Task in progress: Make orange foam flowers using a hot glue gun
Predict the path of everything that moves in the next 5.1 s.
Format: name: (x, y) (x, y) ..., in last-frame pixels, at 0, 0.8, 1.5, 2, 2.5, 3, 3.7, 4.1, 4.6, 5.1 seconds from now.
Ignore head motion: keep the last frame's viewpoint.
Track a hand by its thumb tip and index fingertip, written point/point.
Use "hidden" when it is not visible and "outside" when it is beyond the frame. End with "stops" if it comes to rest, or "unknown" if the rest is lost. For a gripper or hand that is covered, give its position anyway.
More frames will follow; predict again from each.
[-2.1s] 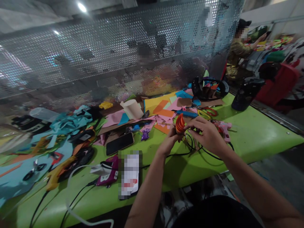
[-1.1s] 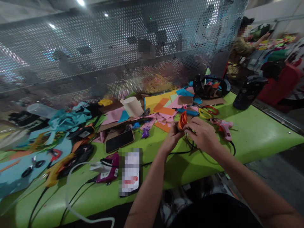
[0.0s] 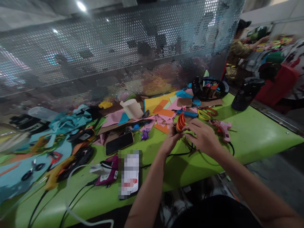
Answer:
orange foam flower: (181, 124) (184, 126) (183, 125) (182, 125) (183, 125) (181, 123) (187, 127) (187, 134) (189, 140) (190, 141)
pink hot glue gun: (224, 129) (224, 129) (224, 129) (224, 129) (224, 129) (224, 129) (222, 127) (228, 117) (216, 127) (215, 129)
left hand: (183, 135)/(179, 127) (182, 136)/(183, 126) (183, 135)/(185, 126) (183, 134)/(185, 126) (183, 135)/(185, 127) (182, 134)/(181, 126) (179, 131)/(182, 125) (183, 134)/(183, 131) (183, 138)/(183, 139) (184, 141)/(184, 141)
right hand: (186, 132)/(183, 131) (193, 129)/(190, 129) (189, 129)/(187, 130) (187, 130)/(186, 131) (188, 129)/(187, 131) (192, 126)/(187, 127) (223, 134)/(228, 133) (227, 130)/(226, 124) (216, 136)/(216, 132) (214, 136)/(215, 137)

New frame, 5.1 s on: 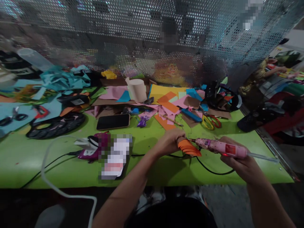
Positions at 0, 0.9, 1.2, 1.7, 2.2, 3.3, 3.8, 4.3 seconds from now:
orange foam flower: (188, 147) (186, 148) (186, 148) (182, 148) (181, 147) (185, 141) (193, 142) (195, 144)
pink hot glue gun: (222, 148) (218, 151) (218, 152) (217, 155) (213, 156) (214, 141) (218, 144) (225, 141)
left hand: (181, 144)/(181, 144) (182, 143)/(182, 144) (182, 143)/(182, 143) (182, 144)/(181, 142) (181, 144)/(180, 142) (186, 144)/(186, 136) (189, 147)/(192, 136) (189, 148)/(194, 139)
right hand: (218, 154)/(217, 153) (215, 156)/(217, 157) (215, 157)/(221, 159) (216, 160)/(223, 161) (217, 162)/(224, 162) (219, 144)/(215, 149) (226, 149)/(223, 139) (208, 145)/(204, 142)

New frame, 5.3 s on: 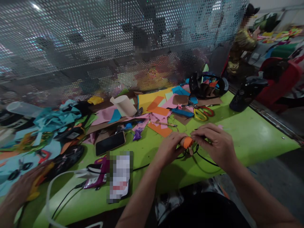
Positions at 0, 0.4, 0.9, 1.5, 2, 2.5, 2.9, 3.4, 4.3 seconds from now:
orange foam flower: (187, 142) (189, 139) (188, 138) (183, 132) (166, 121) (165, 121) (168, 122) (170, 123) (172, 123)
left hand: (185, 146)/(188, 139) (188, 146)/(188, 137) (187, 146)/(186, 139) (185, 142)/(183, 133) (171, 130)/(168, 125) (170, 130)/(165, 126) (173, 133)/(169, 127) (174, 134)/(173, 129) (176, 133)/(170, 129)
right hand: (194, 136)/(192, 137) (191, 139)/(189, 130) (188, 141)/(185, 135) (191, 132)/(189, 120) (189, 131)/(185, 124) (174, 123)/(172, 123) (173, 124)/(173, 126) (176, 124)/(176, 127) (177, 126)/(177, 127)

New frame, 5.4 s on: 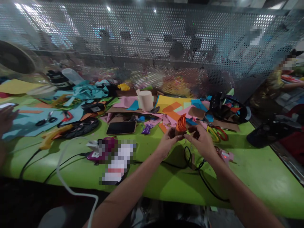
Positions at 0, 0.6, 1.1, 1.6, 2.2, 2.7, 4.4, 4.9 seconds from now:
orange foam flower: (181, 125) (189, 128) (186, 129) (187, 128) (184, 127) (175, 121) (170, 139) (170, 139)
left hand: (184, 136)/(180, 132) (184, 138)/(181, 133) (183, 134)/(178, 134) (185, 137)/(180, 133) (186, 138)/(185, 134) (176, 131)/(174, 128) (195, 135)/(196, 132) (200, 130)/(199, 131)
right hand: (185, 135)/(188, 131) (184, 136)/(186, 133) (183, 138)/(183, 135) (182, 138)/(183, 133) (183, 139)/(183, 130) (189, 133)/(188, 131) (192, 136)/(188, 134) (197, 131)/(201, 139)

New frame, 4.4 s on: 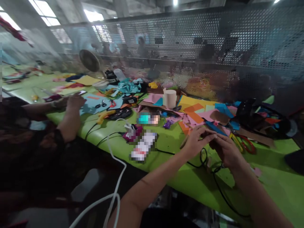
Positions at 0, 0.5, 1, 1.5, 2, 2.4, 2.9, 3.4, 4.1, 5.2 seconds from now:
pink hot glue gun: (256, 172) (256, 172) (256, 172) (256, 172) (256, 172) (256, 172) (256, 172) (256, 172) (256, 172) (274, 182)
left hand: (215, 136)/(216, 134) (221, 131)/(220, 133) (218, 129)/(218, 133) (218, 132)/(220, 133) (212, 129)/(215, 132) (219, 138)/(219, 137) (222, 142)/(224, 141) (223, 146)/(220, 147) (229, 144)/(224, 152) (213, 128)/(210, 132)
right hand: (212, 136)/(207, 134) (217, 133)/(221, 142) unknown

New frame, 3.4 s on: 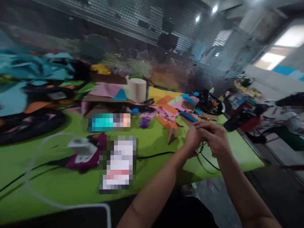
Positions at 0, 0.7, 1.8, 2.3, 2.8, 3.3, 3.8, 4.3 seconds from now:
pink hot glue gun: (217, 141) (217, 141) (228, 141) (233, 140) stops
small brown strip: hidden hidden (207, 148) (208, 146) (209, 145) (211, 132) (202, 129) (206, 124)
left hand: (206, 129)/(205, 130) (212, 126)/(209, 133) (197, 116)/(195, 120) (189, 135)/(193, 133) (185, 141)/(186, 142) (187, 131)/(190, 132) (198, 130)/(192, 126) (196, 155)/(199, 146)
right hand: (198, 129)/(197, 128) (219, 128)/(219, 130) (227, 147)/(231, 143) (202, 148)/(196, 139) (204, 140)/(204, 140) (210, 127)/(213, 126) (198, 129)/(197, 129) (204, 127)/(203, 128)

